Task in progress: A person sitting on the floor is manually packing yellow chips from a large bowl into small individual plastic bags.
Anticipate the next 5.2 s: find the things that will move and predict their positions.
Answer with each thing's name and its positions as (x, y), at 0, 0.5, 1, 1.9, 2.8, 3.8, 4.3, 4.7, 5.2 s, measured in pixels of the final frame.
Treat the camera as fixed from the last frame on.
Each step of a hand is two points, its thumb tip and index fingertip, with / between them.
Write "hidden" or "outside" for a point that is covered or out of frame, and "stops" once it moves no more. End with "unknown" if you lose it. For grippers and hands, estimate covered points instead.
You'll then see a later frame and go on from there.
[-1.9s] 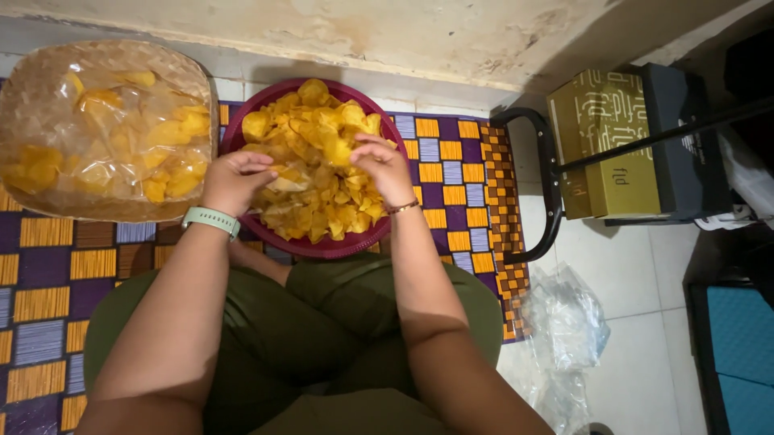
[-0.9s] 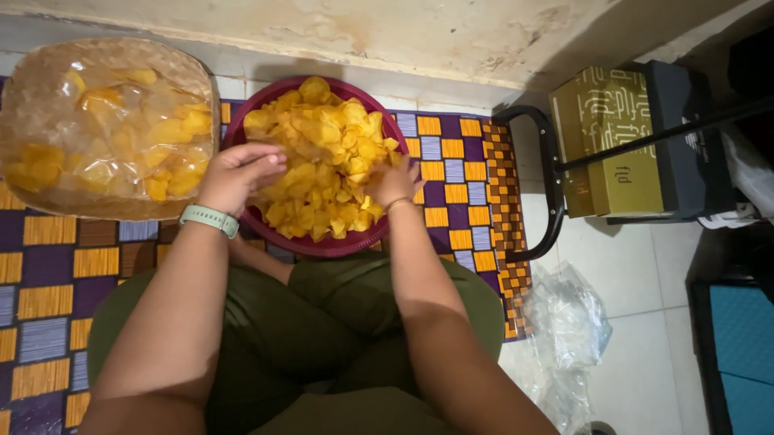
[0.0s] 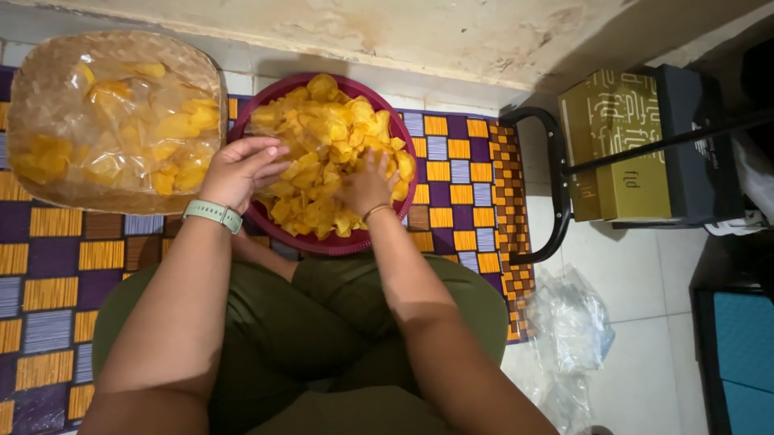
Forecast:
small clear plastic bag with chips: (294, 145) (301, 153) (318, 200) (321, 203) (321, 206) (313, 173) (313, 173) (276, 154) (307, 163)
handful of yellow chips: (353, 184) (352, 168) (351, 177) (329, 181) (319, 182) (294, 152) hidden hidden hidden
handful of yellow chips: hidden hidden hidden hidden hidden hidden hidden (332, 187) (347, 144)
left hand: (274, 151)/(274, 141) (277, 155)/(277, 145) (306, 191)/(309, 174) (307, 201)/(309, 182) (313, 212)/(317, 206) (283, 165)/(292, 142) (302, 177)/(309, 156) (262, 159)/(266, 139) (287, 166)/(290, 150)
right hand: (331, 190)/(343, 178) (342, 173)/(344, 172) (351, 164)/(348, 157) (336, 173)/(338, 170) (328, 173)/(328, 167) (346, 161)/(339, 146) (353, 139)/(341, 147) (316, 202)/(325, 198) (353, 144)/(361, 130)

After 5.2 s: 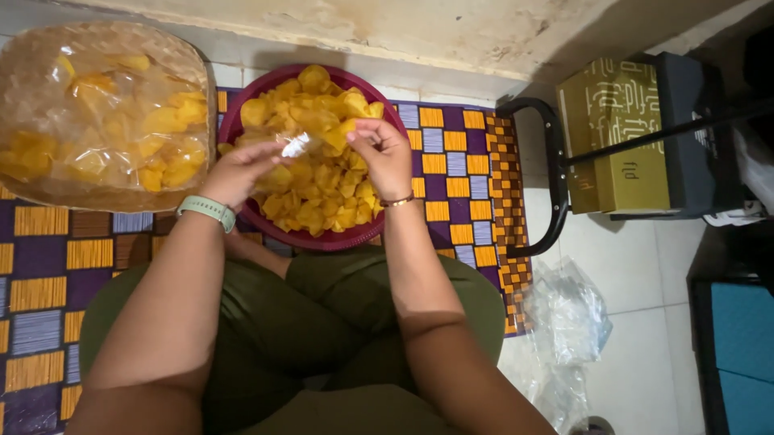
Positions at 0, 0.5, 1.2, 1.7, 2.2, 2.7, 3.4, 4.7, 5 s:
small clear plastic bag with chips: (300, 153) (309, 188) (305, 181) (310, 191) (303, 171) (175, 121) (192, 115) (187, 113) (160, 115)
handful of yellow chips: (340, 134) (319, 171) (310, 162) hidden hidden hidden hidden hidden hidden
left hand: (280, 157)/(283, 140) (297, 180)/(304, 159) (279, 148)/(287, 138) (263, 156)/(275, 155) (258, 140)/(263, 131) (147, 142)/(137, 134) (194, 153)/(200, 146) (173, 145)/(179, 140) (153, 138)/(152, 134)
right hand: (346, 134)/(354, 119) (322, 146)/(325, 144) (334, 145)/(322, 135) (351, 163)/(343, 155) (337, 168)/(341, 152) (377, 170)/(383, 146) (513, 325)/(533, 304) (508, 323)/(513, 318) (517, 324)/(515, 332)

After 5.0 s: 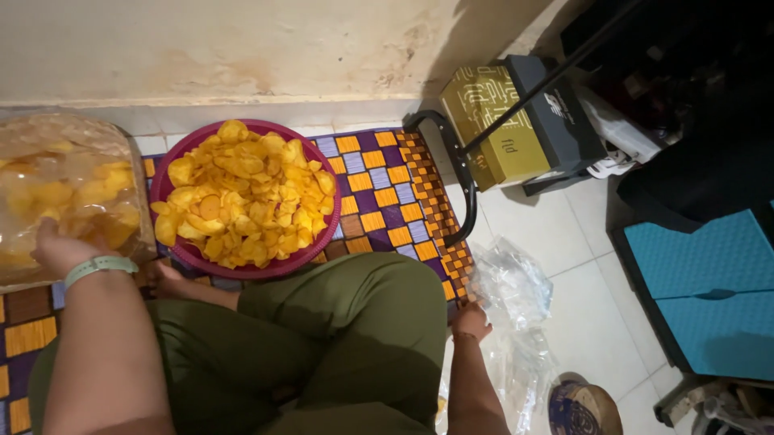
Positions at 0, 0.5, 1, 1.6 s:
small clear plastic bag with chips: (58, 205) (30, 250) stops
small empty clear plastic bag: (479, 288) (471, 281) (446, 262) (444, 258)
left hand: (43, 222)/(45, 221) (36, 383)/(58, 384) outside/(53, 423) outside
right hand: (460, 300)/(463, 308) (486, 298)/(491, 294) (472, 275)/(478, 268) (467, 272)/(473, 264)

